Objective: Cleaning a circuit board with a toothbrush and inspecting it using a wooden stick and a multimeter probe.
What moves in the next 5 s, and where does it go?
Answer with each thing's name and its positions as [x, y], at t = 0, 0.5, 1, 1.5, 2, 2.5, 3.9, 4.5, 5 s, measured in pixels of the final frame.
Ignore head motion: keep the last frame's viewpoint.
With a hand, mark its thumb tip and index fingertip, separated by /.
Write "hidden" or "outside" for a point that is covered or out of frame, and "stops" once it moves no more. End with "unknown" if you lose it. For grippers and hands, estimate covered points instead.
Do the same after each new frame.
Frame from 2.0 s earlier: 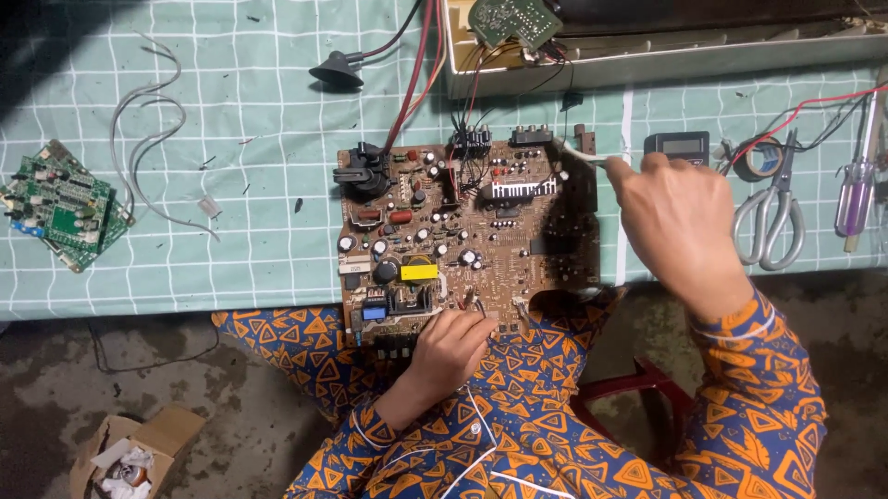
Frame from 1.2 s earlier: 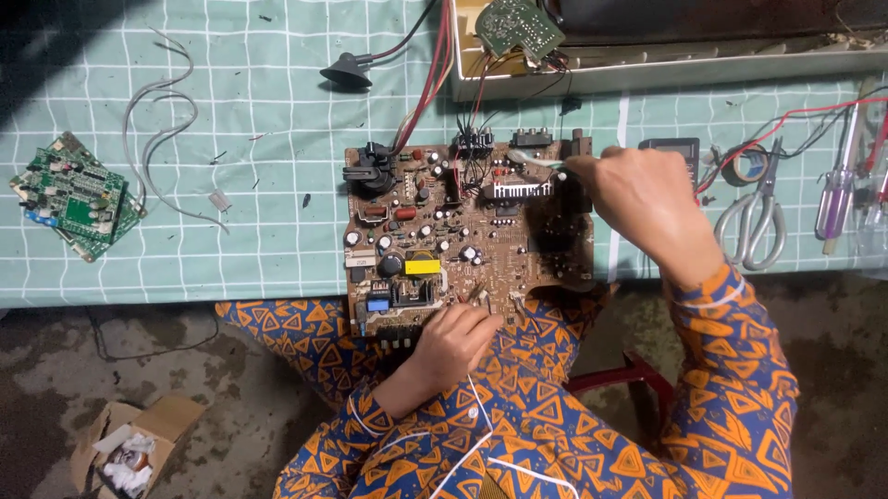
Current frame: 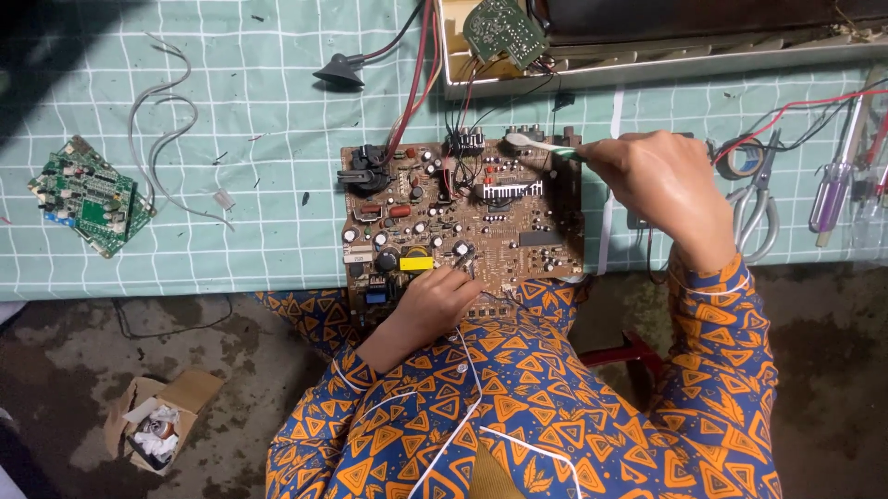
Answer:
green and white toothbrush: [566, 151] [549, 159] [465, 206] [443, 195] [445, 175] [430, 204] [296, 250] [305, 206] [308, 179]
left hand: [476, 293]/[482, 285] [477, 293]/[481, 285] [480, 295]/[478, 291] [474, 299]/[468, 300] [482, 293]/[480, 291] [479, 291]/[477, 291] [282, 264]/[291, 258] [297, 226]/[307, 230] [302, 197]/[315, 204]
right hand: [603, 160]/[593, 164] [578, 175]/[572, 173] [508, 232]/[485, 213] [469, 224]/[452, 207] [461, 185]/[453, 183] [453, 215]/[451, 213] [470, 274]/[470, 252] [485, 271]/[483, 250] [487, 266]/[480, 246]

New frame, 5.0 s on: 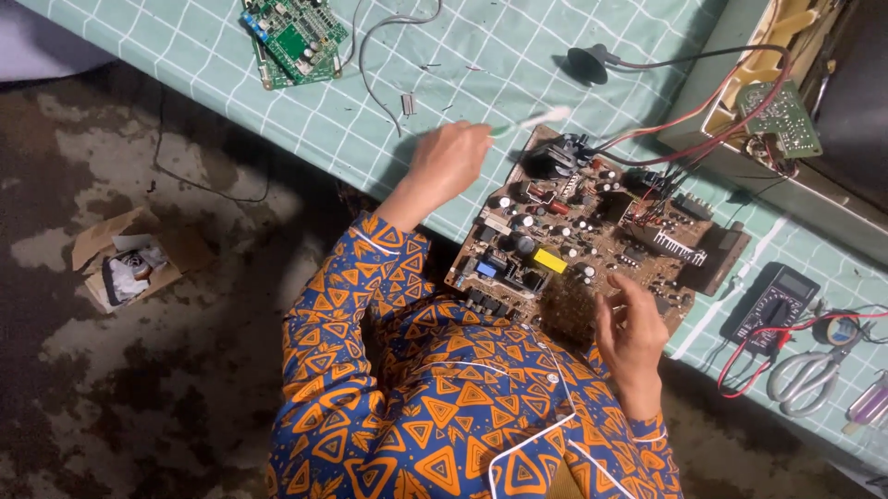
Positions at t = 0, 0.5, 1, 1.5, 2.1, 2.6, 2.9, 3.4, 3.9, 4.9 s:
green and white toothbrush: [499, 130] [472, 156] [441, 164] [430, 112] [457, 206] [440, 190] [457, 194] [439, 219] [443, 231] [529, 205]
left hand: [485, 142]/[486, 155] [458, 172]/[459, 167] [427, 177]/[425, 172] [413, 133]/[411, 123] [438, 207]/[442, 204] [423, 183]/[422, 185] [442, 186]/[441, 188] [419, 219]/[426, 214] [425, 228]/[431, 222] [504, 200]/[504, 198]
right hand: [607, 297]/[619, 277] [600, 301]/[610, 283] [596, 304]/[601, 290] [611, 309]/[613, 301] [602, 306]/[603, 299] [604, 306]/[605, 299] [601, 303]/[601, 298] [595, 302]/[597, 295] [598, 304]/[599, 298] [608, 308]/[609, 301]

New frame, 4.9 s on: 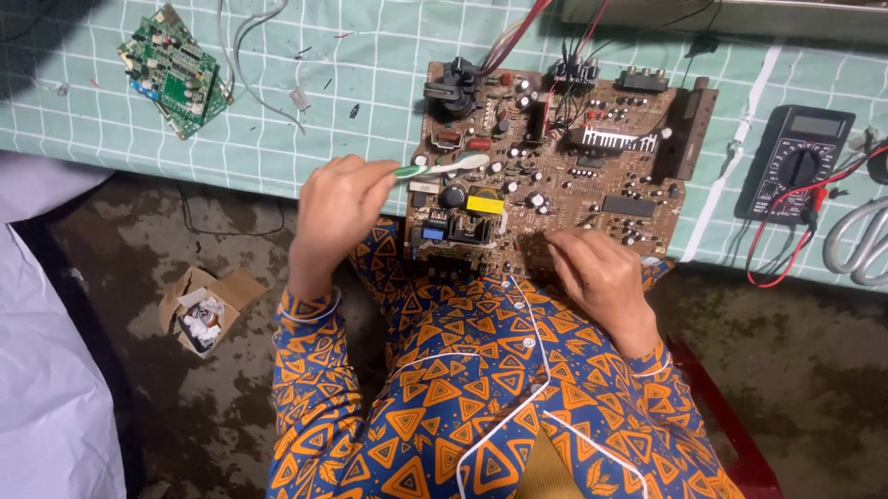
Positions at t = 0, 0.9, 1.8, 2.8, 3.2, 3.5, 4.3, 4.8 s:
green and white toothbrush: [412, 172] [332, 103] [788, 272] outside stops
small green wired circuit module: hidden hidden hidden [604, 225] [604, 225] [602, 224] [605, 243] [585, 244]
left hand: [392, 175]/[398, 171] [316, 121]/[322, 108] [594, 277]/[601, 230] [474, 222]/[476, 205] [477, 221]/[482, 207] [518, 241]/[526, 228] [589, 257]/[604, 230] [580, 249]/[579, 230]
right hand: [549, 246]/[548, 238] [547, 243]/[547, 236] [743, 251]/[692, 253] [790, 214]/[787, 196] [600, 251]/[618, 240] [619, 250]/[614, 251] [620, 254]/[631, 233] [589, 241]/[599, 232]

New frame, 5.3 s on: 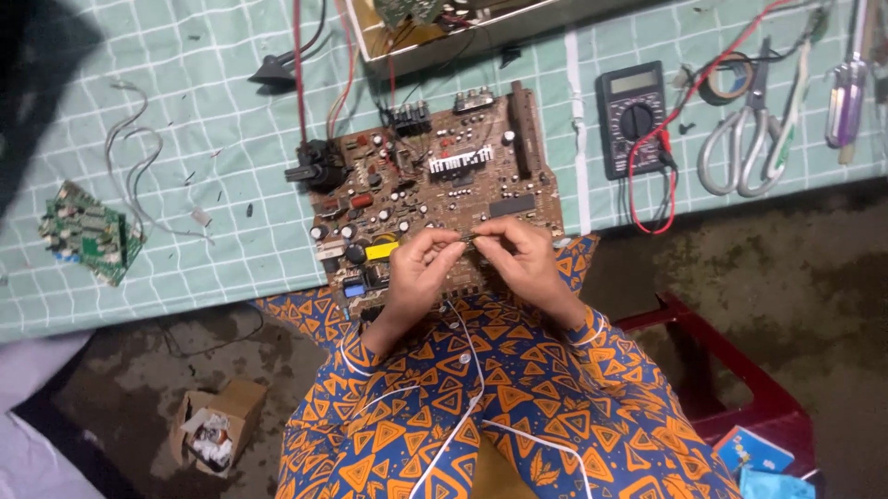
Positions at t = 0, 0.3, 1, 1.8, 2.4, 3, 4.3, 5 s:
small green wired circuit module: [469, 240] [465, 240] [478, 210] [487, 219] stops
left hand: [462, 249]/[461, 238] [455, 245]/[458, 236] [353, 248]/[352, 235] [332, 273]/[329, 259] [355, 296]/[336, 282] [339, 278]/[330, 277] [330, 256]/[302, 236] [344, 248]/[327, 229]
right hand: [477, 236]/[475, 228] [477, 231]/[469, 227] [489, 201]/[484, 191] [439, 259]/[443, 256] [429, 271]/[432, 267] [432, 274]/[434, 269] [613, 191]/[607, 184] [854, 143]/[857, 138]

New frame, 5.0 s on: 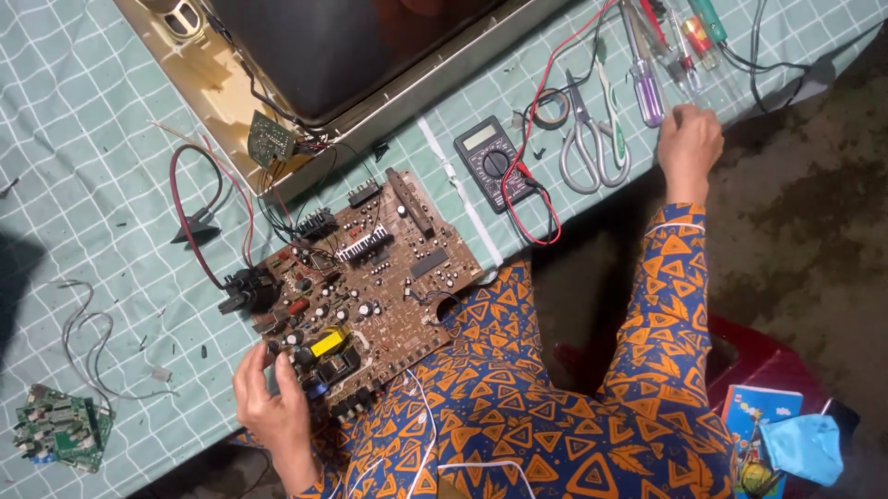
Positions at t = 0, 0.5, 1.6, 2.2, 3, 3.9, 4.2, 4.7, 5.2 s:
long pale glue stick: [663, 62] [653, 61] [354, 350] [270, 356] [269, 352] [173, 445] [171, 462] [166, 461] [178, 449]
orange-red lighter: [698, 39] [698, 39] [698, 39] [698, 39] [695, 32] [538, 163] [354, 286] [341, 310] [342, 306]
left hand: [281, 357]/[261, 345] [283, 355]/[273, 345] [358, 361]/[342, 345] [287, 359]/[269, 342] [280, 356]/[262, 347] [161, 455]/[149, 449] [156, 478]/[149, 469] [149, 479]/[144, 469] [157, 472]/[151, 460]
right hand: [674, 118]/[675, 113] [696, 116]/[693, 109] [464, 298]/[450, 261] [716, 48]/[724, 36] [691, 50]/[703, 45] [531, 183]/[530, 158] [359, 305]/[348, 287] [346, 321]/[332, 312] [356, 296]/[341, 315]

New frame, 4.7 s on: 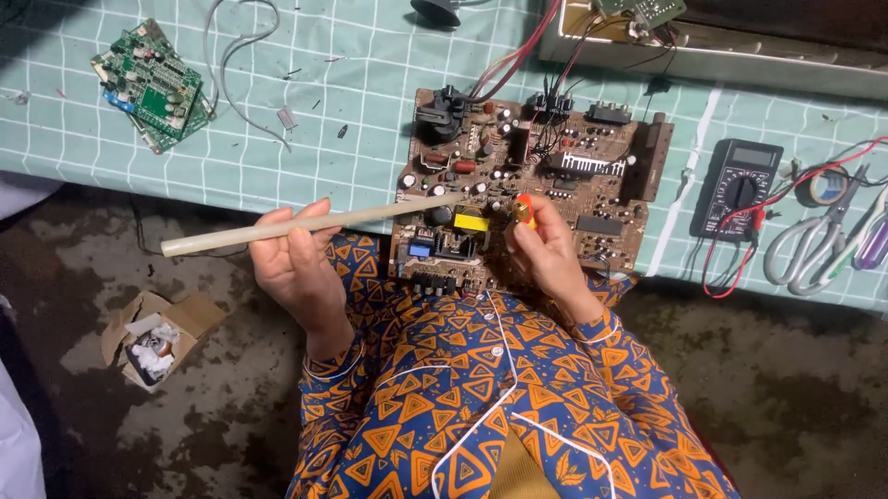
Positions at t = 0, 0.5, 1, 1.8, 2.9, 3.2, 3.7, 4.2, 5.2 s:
long pale glue stick: [314, 223] [335, 223] [341, 227] [332, 205] [335, 216] [337, 217] [340, 218] [346, 212] [340, 210]
orange-red lighter: [524, 212] [530, 210] [526, 218] [520, 189] [518, 196] [526, 199] [520, 202] [524, 206] [527, 200]
left hand: [295, 229]/[289, 214] [310, 230]/[306, 213] [315, 237]/[308, 218] [294, 217]/[289, 200] [297, 230]/[293, 214] [301, 229]/[294, 214] [304, 229]/[298, 215] [311, 224]/[304, 209] [305, 224]/[293, 203]
right hand: [519, 224]/[511, 205] [551, 212]/[510, 213] [536, 193]/[514, 232] [527, 146]/[512, 205] [507, 197]/[494, 188] [535, 172]/[504, 213] [519, 164]/[511, 207] [521, 163]/[507, 211] [528, 153]/[509, 206]

